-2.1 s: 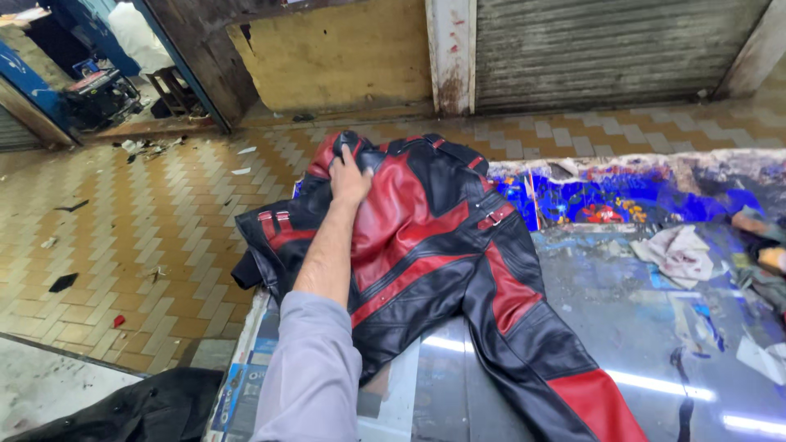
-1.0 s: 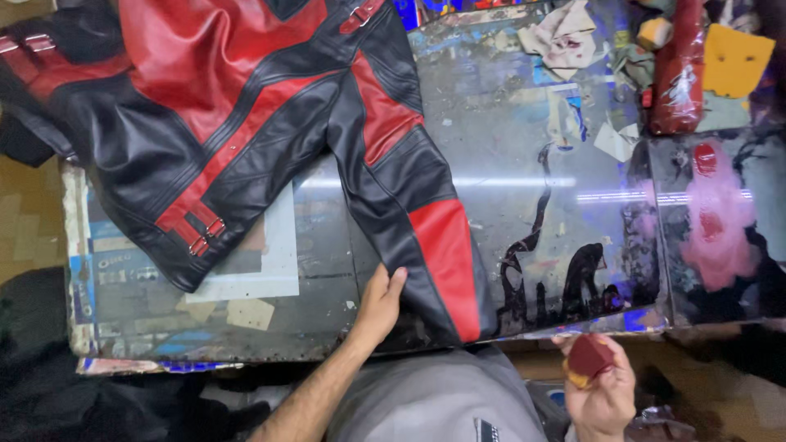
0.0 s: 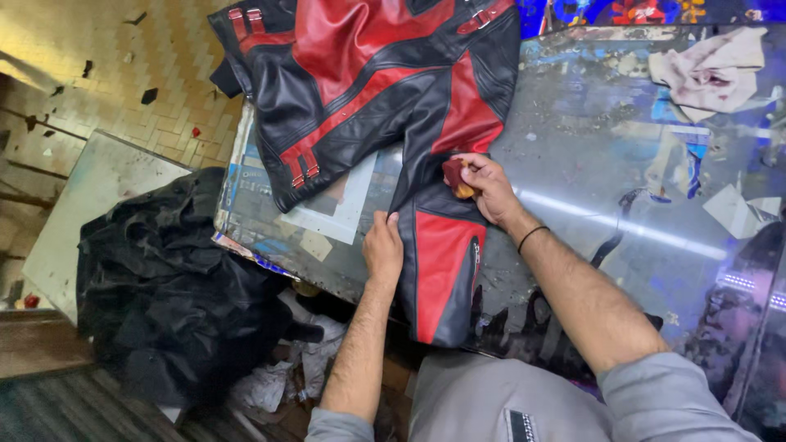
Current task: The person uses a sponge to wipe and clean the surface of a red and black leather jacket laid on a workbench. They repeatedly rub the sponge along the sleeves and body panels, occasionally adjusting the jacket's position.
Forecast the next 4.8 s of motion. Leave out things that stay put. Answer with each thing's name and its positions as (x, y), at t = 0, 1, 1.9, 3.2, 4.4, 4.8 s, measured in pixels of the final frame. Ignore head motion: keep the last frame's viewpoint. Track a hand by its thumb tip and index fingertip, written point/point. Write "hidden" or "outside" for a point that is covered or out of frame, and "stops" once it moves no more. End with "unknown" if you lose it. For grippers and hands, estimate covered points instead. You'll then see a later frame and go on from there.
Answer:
red and black leather jacket: (381, 92) (424, 120) (417, 169) (417, 169) (417, 169) (356, 135)
red-stained yellow sponge: (458, 178) (456, 176) (553, 337) outside (665, 339) (460, 286)
left hand: (397, 214)/(390, 217) (505, 316)/(495, 265) (383, 262)/(377, 248) (385, 262)/(383, 252) (378, 259)/(372, 245) (413, 241)/(421, 231)
right hand: (466, 169)/(454, 156) (459, 172)/(447, 162) (572, 332)/(565, 309) outside (646, 346)/(678, 331) (460, 293)/(473, 279)

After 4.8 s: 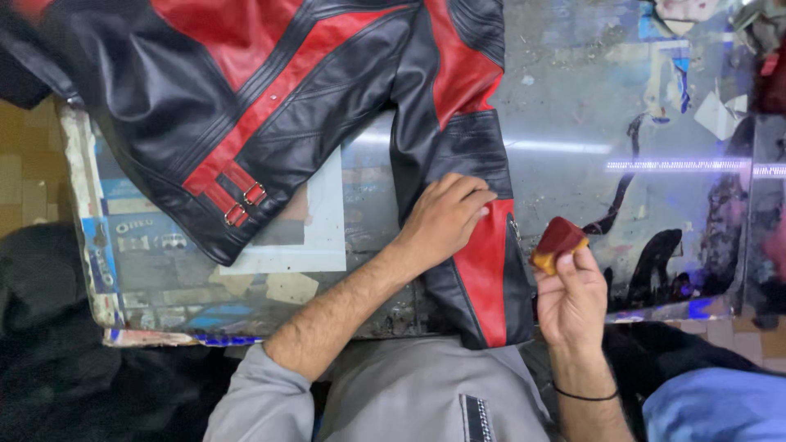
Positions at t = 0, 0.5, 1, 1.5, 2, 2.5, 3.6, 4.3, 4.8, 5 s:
red and black leather jacket: (289, 92) (287, 64) (281, 86) (286, 90) (287, 85) (281, 84) (274, 90) stops
red-stained yellow sponge: (556, 244) (547, 231) (537, 221) (525, 213) (540, 204) (528, 197) (516, 192) (526, 191) (510, 181) (519, 183)
left hand: (483, 212)/(489, 198) (488, 201)/(493, 177) (484, 198)/(482, 176) (486, 186)/(480, 182) (487, 177)/(486, 170) (484, 176)/(486, 174) (478, 179)/(484, 177) (475, 202)/(490, 143) (472, 207)/(491, 138) (471, 209)/(492, 139)
right hand: (565, 254)/(564, 231) (558, 241)/(555, 224) (551, 227)/(546, 208) (538, 220)/(533, 207) (542, 210)/(559, 192) (515, 197)/(534, 191) (511, 187)/(523, 191) (516, 193)/(531, 184) (500, 181)/(510, 176) (502, 183)/(512, 178)

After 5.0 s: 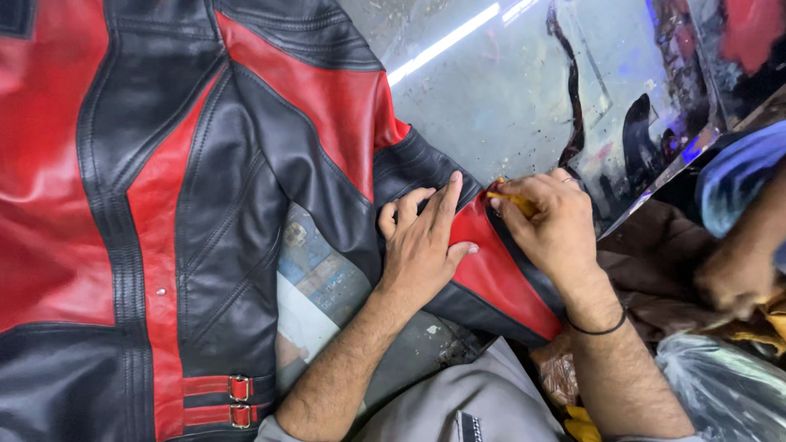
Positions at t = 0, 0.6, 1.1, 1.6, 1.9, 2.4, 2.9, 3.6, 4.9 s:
red and black leather jacket: (184, 209) (188, 202) (190, 203) (189, 200) (184, 204) (184, 204) (191, 199) (165, 255) (156, 339)
red-stained yellow sponge: (511, 200) (523, 200) (521, 193) (513, 196) (518, 196) (515, 197) (525, 196) (508, 301) (521, 293)
left hand: (474, 249)/(455, 173) (475, 250)/(456, 174) (475, 250)/(455, 175) (476, 248)/(456, 175) (470, 231)/(450, 177) (461, 225)/(438, 174) (467, 228)/(446, 174) (468, 244)/(488, 188) (489, 245)/(506, 207)
right hand: (492, 209)/(500, 197) (508, 199)/(520, 186) (502, 193)/(515, 186) (498, 196)/(513, 190) (503, 196)/(518, 190) (497, 200)/(511, 196) (515, 194)/(528, 188) (512, 298)/(508, 286) (523, 285)/(516, 269)

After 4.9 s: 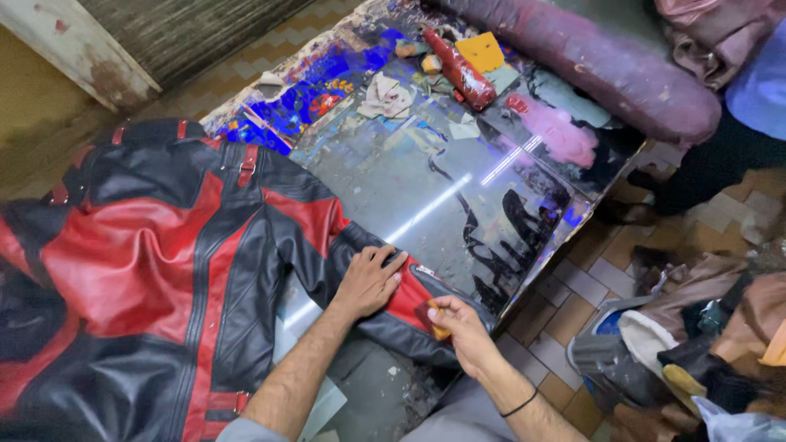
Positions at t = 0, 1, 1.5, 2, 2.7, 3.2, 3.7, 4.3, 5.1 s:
red and black leather jacket: (203, 282) (203, 275) (209, 275) (195, 284) (209, 284) (213, 283) (215, 289) (220, 291) (228, 276)
red-stained yellow sponge: (438, 319) (438, 306) (439, 302) (451, 277) (406, 254) (417, 243) (419, 297) (414, 283) (412, 281)
left hand: (399, 277)/(404, 252) (395, 265)/(391, 229) (386, 258)/(374, 223) (364, 253)/(362, 249) (382, 283)/(358, 260) (375, 286)/(358, 264) (376, 289)/(352, 258) (371, 288)/(359, 253) (375, 278)/(358, 246)
right hand: (433, 307)/(431, 300) (439, 299)/(436, 292) (440, 294)/(437, 287) (449, 271)/(451, 259) (399, 259)/(398, 250) (411, 248)/(413, 241) (425, 290)/(426, 282) (418, 280)/(425, 272) (418, 277)/(425, 272)

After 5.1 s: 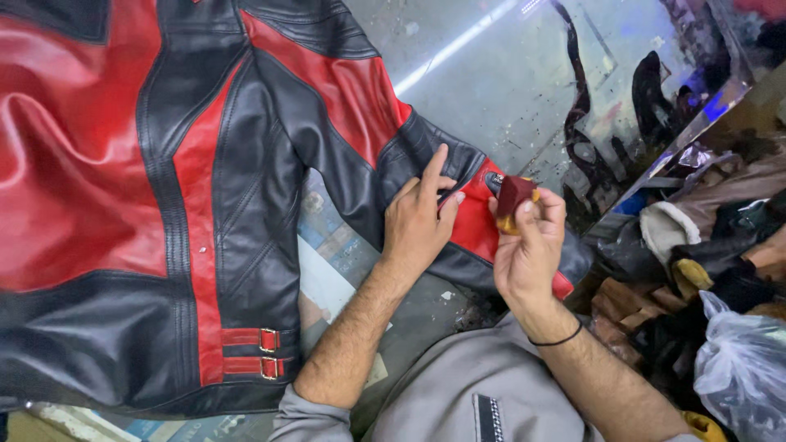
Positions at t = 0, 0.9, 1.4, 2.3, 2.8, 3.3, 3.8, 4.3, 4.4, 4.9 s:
red and black leather jacket: (215, 190) (220, 186) (219, 185) (207, 194) (202, 201) (204, 203) (203, 203) (210, 209) (211, 211) (213, 217)
red-stained yellow sponge: (516, 204) (501, 196) (494, 193) (490, 207) (506, 213) (487, 196) (480, 202) (489, 216) (482, 220) (473, 211)
left hand: (459, 194)/(441, 144) (452, 195)/(431, 132) (448, 195)/(429, 132) (456, 243)/(422, 175) (448, 220)/(424, 170) (436, 215)/(402, 164) (436, 217)/(406, 165) (430, 218)/(403, 173) (429, 217)/(399, 171) (429, 216)/(391, 168)
right hand: (531, 203)/(538, 191) (490, 194)/(500, 190) (486, 190)/(495, 185) (477, 211)/(482, 199) (501, 212)/(514, 199) (484, 198)/(485, 184) (481, 211)/(480, 198) (486, 219)/(499, 206) (476, 220)/(488, 213) (462, 204)/(473, 208)

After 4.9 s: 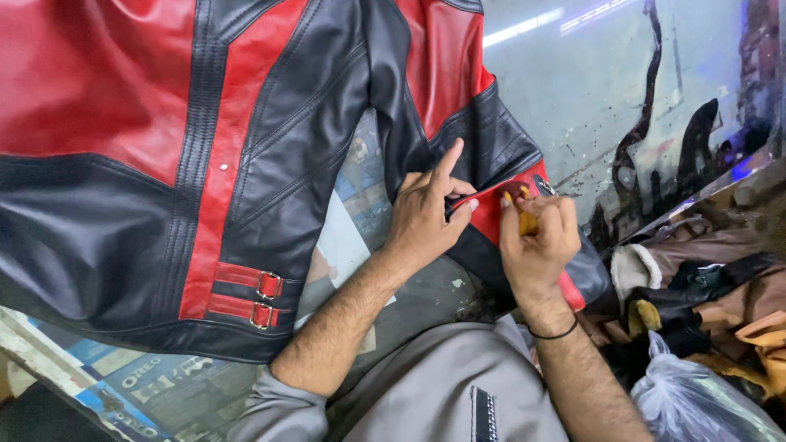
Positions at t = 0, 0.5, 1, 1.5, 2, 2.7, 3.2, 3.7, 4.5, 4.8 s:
red and black leather jacket: (233, 141) (232, 140) (233, 137) (243, 140) (266, 145) (261, 175) (257, 183) (256, 186) (258, 183) (261, 182)
red-stained yellow sponge: (519, 209) (512, 205) (540, 207) (563, 222) (553, 223) (545, 209) (526, 214) (536, 205) (523, 210) (520, 211)
left hand: (471, 203)/(457, 142) (472, 202)/(457, 139) (474, 202)/(460, 140) (482, 208)/(475, 151) (493, 207)/(488, 153) (493, 205)/(480, 151) (488, 204)/(477, 150) (491, 203)/(474, 148) (480, 202)/(475, 155) (480, 200)/(477, 160)
right hand: (509, 199)/(523, 205) (508, 196)/(521, 203) (530, 198)/(546, 203) (560, 220)/(580, 220) (550, 222)/(573, 213) (535, 204)/(549, 212) (517, 204)/(532, 210) (521, 195)/(534, 204) (516, 203)/(530, 211) (513, 206)/(526, 215)

